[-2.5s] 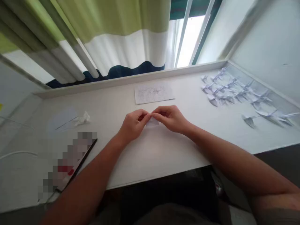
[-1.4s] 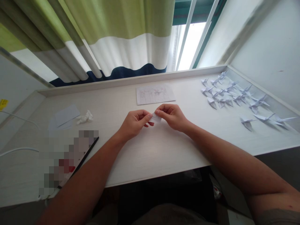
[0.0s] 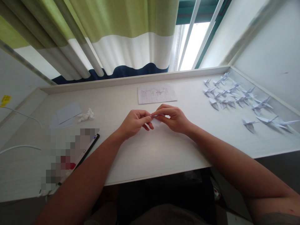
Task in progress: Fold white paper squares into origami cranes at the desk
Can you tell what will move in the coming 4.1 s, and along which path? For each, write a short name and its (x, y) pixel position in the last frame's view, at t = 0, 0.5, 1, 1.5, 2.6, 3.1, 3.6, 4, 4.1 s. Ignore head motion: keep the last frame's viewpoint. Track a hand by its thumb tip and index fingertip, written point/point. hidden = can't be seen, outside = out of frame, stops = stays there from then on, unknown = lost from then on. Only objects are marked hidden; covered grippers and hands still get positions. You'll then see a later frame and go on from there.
left hand: (156, 118)/(154, 122) (156, 115)/(154, 121) (155, 115)/(152, 121) (149, 104)/(152, 118) (153, 116)/(151, 118) (154, 115)/(152, 117) (153, 116)/(150, 118) (153, 110)/(151, 118) (155, 114)/(151, 119)

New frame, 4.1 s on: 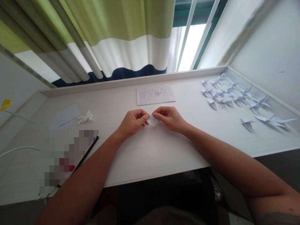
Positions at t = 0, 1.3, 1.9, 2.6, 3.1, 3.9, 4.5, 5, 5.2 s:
partly folded white origami paper: (152, 120) (153, 125) (154, 125) (154, 123) (154, 124) (154, 126) (154, 125) stops
left hand: (153, 115)/(150, 120) (152, 125)/(153, 124) (153, 127)/(155, 126) (152, 122)/(153, 125) (153, 127)/(154, 128) (153, 130)/(153, 132) (151, 121)/(151, 123) (152, 122)/(152, 121) (152, 121)/(153, 118)
right hand: (151, 115)/(152, 118) (154, 119)/(155, 122) (158, 127)/(157, 130) (157, 123)/(153, 126) (157, 126)/(156, 128) (157, 125)/(158, 128) (158, 124)/(153, 119) (158, 121)/(157, 122) (156, 121)/(156, 121)

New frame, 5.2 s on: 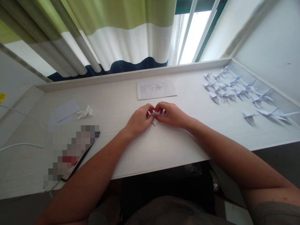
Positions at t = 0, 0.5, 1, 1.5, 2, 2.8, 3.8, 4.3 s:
partly folded white origami paper: (155, 118) (155, 113) (155, 109) (154, 109) (156, 112) (155, 112) (153, 112) (153, 109)
left hand: (153, 115)/(154, 112) (155, 112)/(154, 107) (153, 108)/(154, 104) (153, 110)/(153, 105) (157, 112)/(159, 110) (152, 110)/(154, 112) (156, 111)/(153, 112) (155, 105)/(154, 105)
right hand: (157, 116)/(158, 115) (156, 111)/(156, 109) (159, 106)/(155, 106) (156, 109)/(156, 109) (159, 109)/(154, 112) (153, 111)/(163, 115) (153, 110)/(156, 113) (156, 106)/(158, 108)

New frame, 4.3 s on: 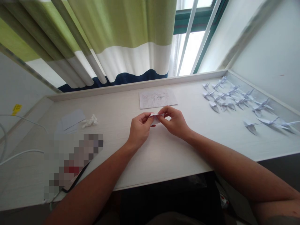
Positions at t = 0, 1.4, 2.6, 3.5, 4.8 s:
left hand: (156, 115)/(156, 114) (153, 119)/(154, 117) (157, 118)/(156, 116) (159, 116)/(153, 115) (160, 119)/(155, 116)
right hand: (158, 115)/(159, 117) (159, 121)/(157, 123) (160, 119)/(160, 120) (157, 117)/(157, 118) (165, 107)/(163, 111)

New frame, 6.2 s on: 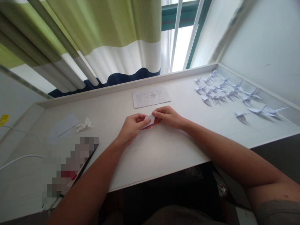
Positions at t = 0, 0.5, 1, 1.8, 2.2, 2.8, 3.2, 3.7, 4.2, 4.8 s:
partly folded white origami paper: (150, 119) (150, 120) (149, 120) (149, 119) (149, 118) (150, 118) (151, 120) (150, 121) (151, 120) (152, 113)
left hand: (154, 119)/(150, 118) (156, 119)/(152, 118) (155, 117)/(152, 120) (154, 118)/(150, 120) (155, 118)/(150, 120) (155, 119)/(150, 121) (157, 120)/(152, 121) (157, 120)/(153, 121) (158, 120)/(155, 125) (152, 118)/(149, 110)
right hand: (150, 113)/(153, 120) (150, 114)/(155, 121) (147, 117)/(155, 123) (154, 105)/(155, 114) (154, 104)/(156, 113) (155, 102)/(156, 112) (152, 109)/(161, 119) (148, 114)/(155, 122) (149, 113)/(155, 120) (150, 112)/(152, 106)

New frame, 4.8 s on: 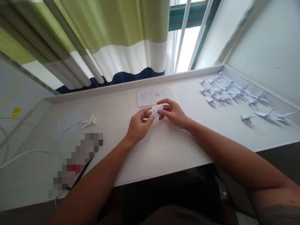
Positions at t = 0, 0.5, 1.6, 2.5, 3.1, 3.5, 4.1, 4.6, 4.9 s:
partly folded white origami paper: (156, 112) (154, 112) (153, 117) (153, 118) (153, 117) (152, 117) (152, 115) stops
left hand: (156, 117)/(153, 109) (156, 115)/(153, 115) (156, 117)/(152, 114) (153, 120)/(151, 114) (153, 119)/(151, 113) (156, 116)/(151, 114) (155, 115)/(153, 115) (156, 115)/(147, 110) (155, 115)/(149, 110)
right hand: (155, 111)/(157, 105) (153, 116)/(157, 104) (156, 116)/(154, 116) (155, 117)/(153, 113) (154, 117)/(152, 113) (152, 117)/(154, 115) (153, 115)/(156, 115) (153, 115)/(157, 109) (153, 116)/(156, 108)

